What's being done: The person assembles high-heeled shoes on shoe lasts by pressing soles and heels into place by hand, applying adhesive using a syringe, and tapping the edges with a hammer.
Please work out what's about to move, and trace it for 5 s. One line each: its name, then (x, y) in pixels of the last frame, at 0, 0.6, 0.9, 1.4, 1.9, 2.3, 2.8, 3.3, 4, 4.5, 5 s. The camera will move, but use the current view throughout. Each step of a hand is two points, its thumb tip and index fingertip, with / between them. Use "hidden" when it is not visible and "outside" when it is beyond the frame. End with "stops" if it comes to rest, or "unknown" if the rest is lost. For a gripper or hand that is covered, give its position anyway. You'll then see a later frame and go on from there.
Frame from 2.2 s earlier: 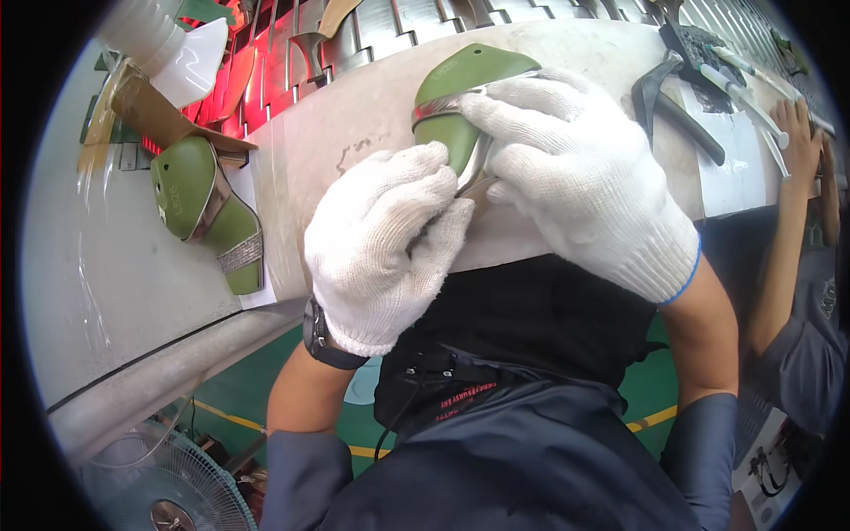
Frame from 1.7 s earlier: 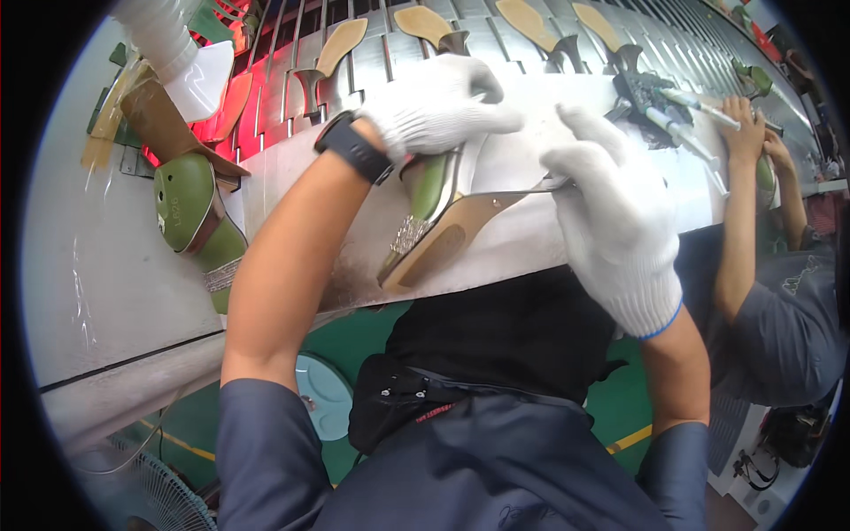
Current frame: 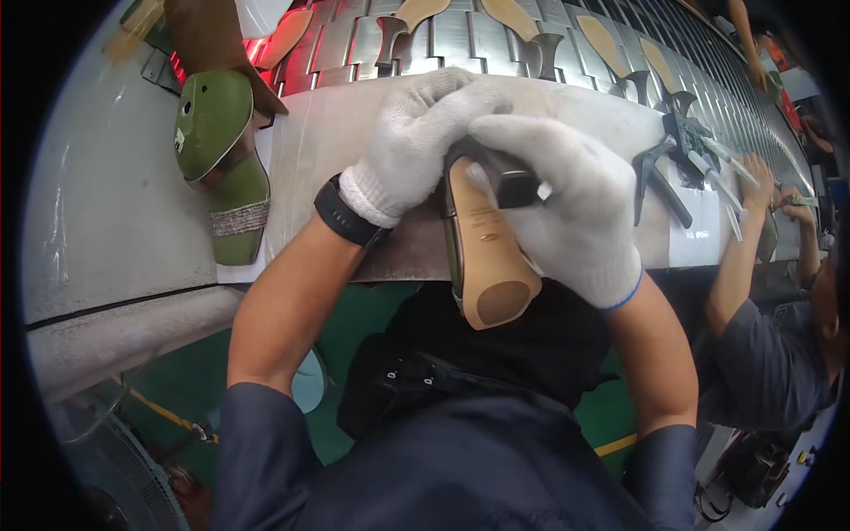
green shoe last with silver high-heeled sandal: (481, 226) (505, 227) (514, 219) (512, 218) (514, 225) (520, 228) (525, 232) (524, 233) (523, 221) (489, 202) (500, 223)
left hand: (479, 75)/(505, 103) (492, 69)/(516, 92) (519, 121)/(528, 86) (519, 85)/(541, 87) (527, 87)/(538, 85) (527, 93)/(547, 95) (536, 94)/(548, 96) (529, 94)/(540, 90) (562, 146)/(541, 109) (469, 219)/(432, 143) (468, 291)/(474, 213)
right hand: (489, 163)/(488, 123) (521, 151)/(539, 133) (540, 142)/(551, 127) (521, 178)/(536, 192) (518, 185)/(529, 160) (522, 200)/(539, 172) (520, 190)/(535, 162) (529, 222)/(538, 178) (516, 247)/(536, 172) (534, 227)/(542, 153) (524, 251)/(523, 160)

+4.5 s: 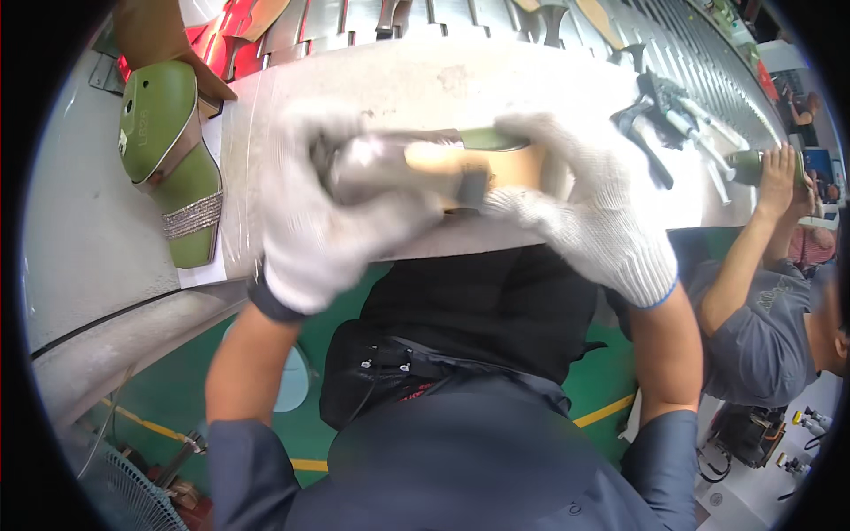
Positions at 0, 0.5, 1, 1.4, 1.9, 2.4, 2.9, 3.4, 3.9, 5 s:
green shoe last with silver high-heeled sandal: (445, 166) (460, 189) (444, 185) (466, 179) (513, 299) (509, 300) (513, 303) (520, 303) (503, 179) (532, 160)
black cobbler's hammer: (643, 139) (643, 139) (643, 139) (643, 139) (643, 139) (643, 139) (643, 139) (643, 139) (643, 139) (624, 191)
left hand: (423, 187)/(374, 106) (432, 268)/(428, 181) (448, 266)/(439, 177) (456, 256)/(440, 169) (495, 323)/(483, 243) (501, 318)/(481, 249) (513, 318)/(493, 265) (526, 321)/(498, 267) (514, 198)/(496, 121) (497, 201)/(564, 103)
right hand: (498, 191)/(502, 108) (489, 219)/(481, 117) (474, 233)/(473, 194) (516, 236)/(532, 202) (508, 364)/(475, 286) (485, 364)/(472, 313) (515, 339)/(487, 308) (506, 343)/(490, 303) (487, 268)/(471, 253) (609, 185)/(601, 157)

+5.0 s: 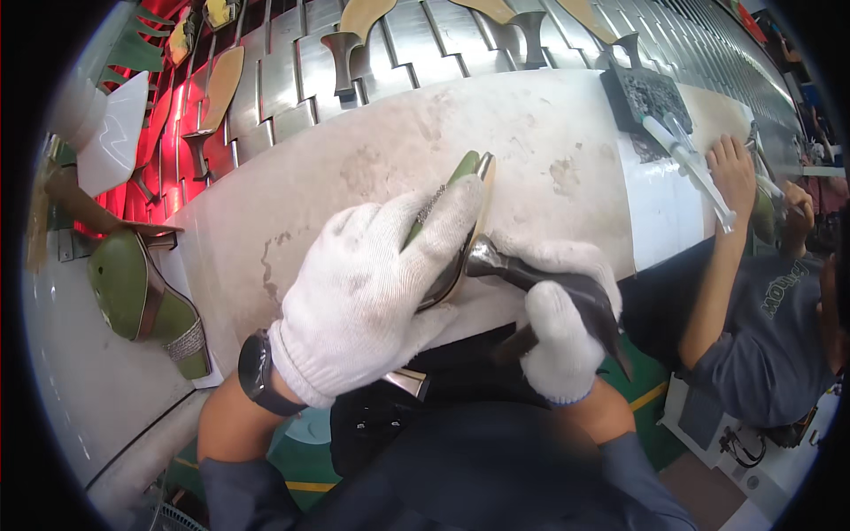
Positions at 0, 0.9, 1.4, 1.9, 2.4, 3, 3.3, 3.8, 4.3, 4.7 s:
green shoe last with silver high-heeled sandal: (449, 259) (454, 252) (450, 263) (454, 253) (423, 267) (414, 258) (420, 255) (438, 242) (393, 205) (390, 396)
black cobbler's hammer: (558, 289) (590, 155) (555, 323) (493, 372) (472, 388) (452, 399) (442, 414) (584, 247) (555, 149) (617, 382)
left hand: (427, 300)/(472, 181) (427, 307)/(446, 184) (431, 295)/(444, 174) (433, 298)/(447, 174) (405, 299)/(419, 177) (387, 264)/(395, 200) (381, 256)/(394, 196) (454, 270)/(428, 168) (422, 248)/(359, 118) (456, 386)/(439, 331)
right hand: (539, 283)/(533, 241) (531, 144)/(516, 124) (492, 310)/(495, 264) (445, 346)/(471, 322) (414, 358)/(419, 339) (406, 370)/(394, 344) (391, 374)/(373, 355) (517, 247)/(503, 212) (513, 124)/(497, 118) (542, 393)/(565, 341)

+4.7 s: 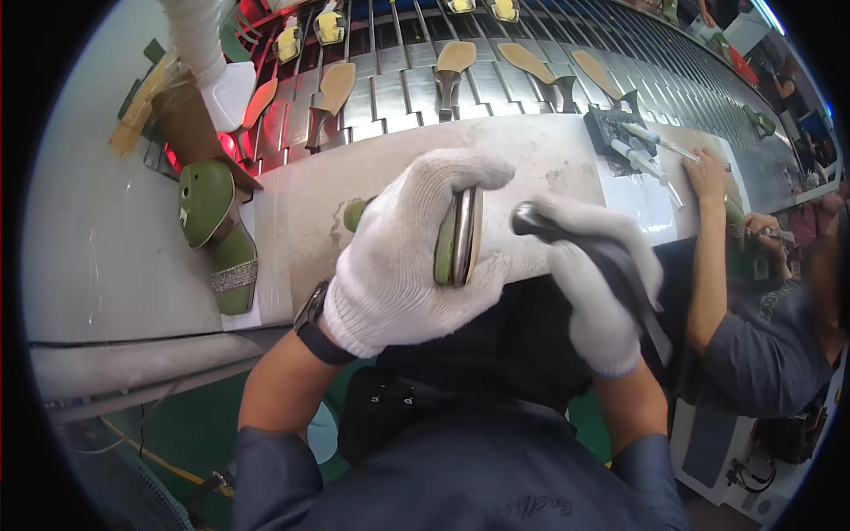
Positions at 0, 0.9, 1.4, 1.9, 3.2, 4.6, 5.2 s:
green shoe last with silver high-heeled sandal: (454, 239) (390, 225) (396, 223) (391, 232) (404, 245) (410, 241) (412, 247)
black cobbler's hammer: (598, 259) (538, 345) (520, 368) (532, 296) (530, 201) (486, 186) (490, 191)
left hand: (492, 252)/(493, 168) (456, 289)/(444, 241) (455, 290)/(425, 242) (436, 282)/(435, 259) (448, 283)/(441, 277) (421, 264)/(384, 179) (421, 266)/(400, 180)
right hand: (547, 252)/(555, 213) (488, 350)/(489, 312) (472, 370)/(479, 329) (484, 306)/(482, 275) (480, 227)/(473, 212) (457, 131)/(445, 160) (458, 134)/(445, 167)

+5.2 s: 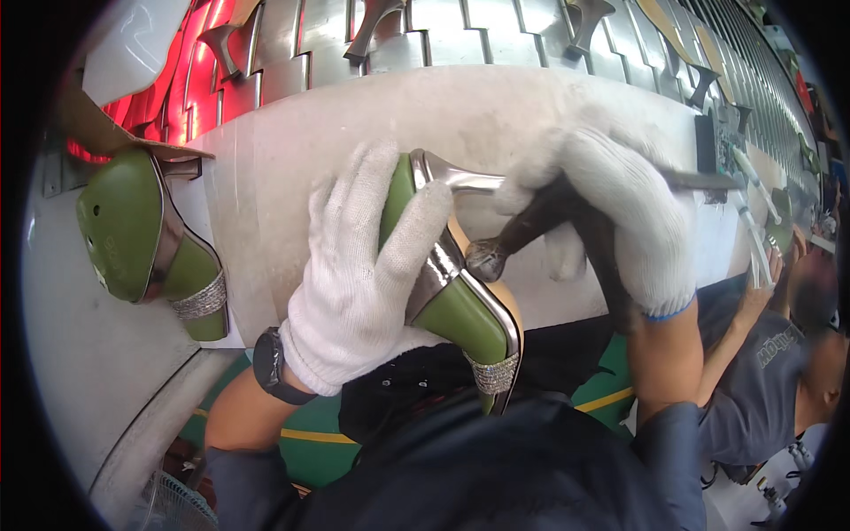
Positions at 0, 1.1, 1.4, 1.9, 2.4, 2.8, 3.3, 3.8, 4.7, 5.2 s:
green shoe last with silver high-heeled sandal: (449, 281) (481, 307) (477, 305) (461, 305) (451, 306) (449, 307) (478, 293) (491, 293) (480, 302) (406, 305)
green shoe last with silver high-heeled sandal: (153, 243) (153, 243) (153, 243) (153, 243) (153, 243) (153, 243) (153, 243) (153, 243) (176, 207) (195, 336)
black cobbler's hammer: (578, 212) (622, 182) stops
adhesive syringe: hidden (736, 214) (729, 253) (538, 360) (533, 339) (545, 341) (574, 348) (759, 186) (748, 169) (748, 169)
left hand: (453, 284)/(444, 180) (425, 160)/(441, 128) (426, 155)/(438, 129) (435, 159)/(447, 129) (428, 159)/(441, 129) (427, 159)/(440, 127) (446, 149)/(460, 123) (434, 150)/(447, 126) (200, 222)/(156, 201) (171, 406)/(211, 290)
right hand: (573, 131)/(524, 168) (710, 240)/(715, 206) (702, 287)/(727, 200) (516, 490)/(527, 349) (518, 498)/(529, 325) (545, 499)/(545, 334) (576, 497)/(575, 350) (774, 217)/(748, 189) (473, 343)/(528, 247) (444, 325)/(484, 220)

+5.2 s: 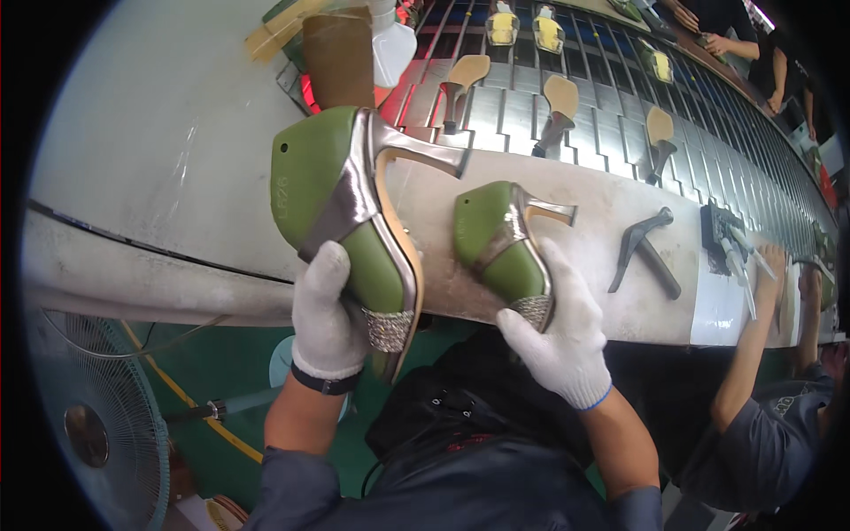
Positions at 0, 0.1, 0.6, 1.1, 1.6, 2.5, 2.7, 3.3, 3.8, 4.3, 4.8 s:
green shoe last with silver high-heeled sandal: (507, 250) (466, 245) (377, 216) (313, 197) (313, 197) (313, 197) (313, 197) (313, 197) (313, 197) (313, 197) hidden
green shoe last with silver high-heeled sandal: (356, 226) (354, 235) (313, 271) (359, 278) (465, 277) (407, 65) (427, 57) (410, 65) stops
tan sole with silver heel: (559, 106) (559, 106) (559, 106) (559, 106) (559, 106) (559, 106) (559, 106) (555, 98) (517, 90) (535, 97) (535, 97)
tan sole with silver heel: (660, 137) (660, 137) (660, 137) (660, 137) (660, 137) (660, 137) (660, 137) (660, 137) (673, 127) (641, 122) (632, 116)
left hand: (321, 238)/(379, 212) (323, 258)/(385, 226) (289, 308)/(351, 234) (316, 307)/(405, 272) (461, 306)/(469, 249) (409, 58)/(392, 54) (431, 76)/(397, 69) (545, 128)/(525, 118) (510, 134)/(491, 115) (580, 59)/(540, 31) (561, 52)/(530, 16)
right hand: (512, 309)/(550, 235) (471, 298)/(510, 222) (335, 249)/(370, 207) (470, 298)/(470, 257) (616, 248)/(626, 232) (604, 252)/(623, 237) (599, 253)/(618, 236) (624, 246)/(627, 229) (659, 131)/(677, 126) (652, 133)/(648, 148) (626, 136)/(611, 125)

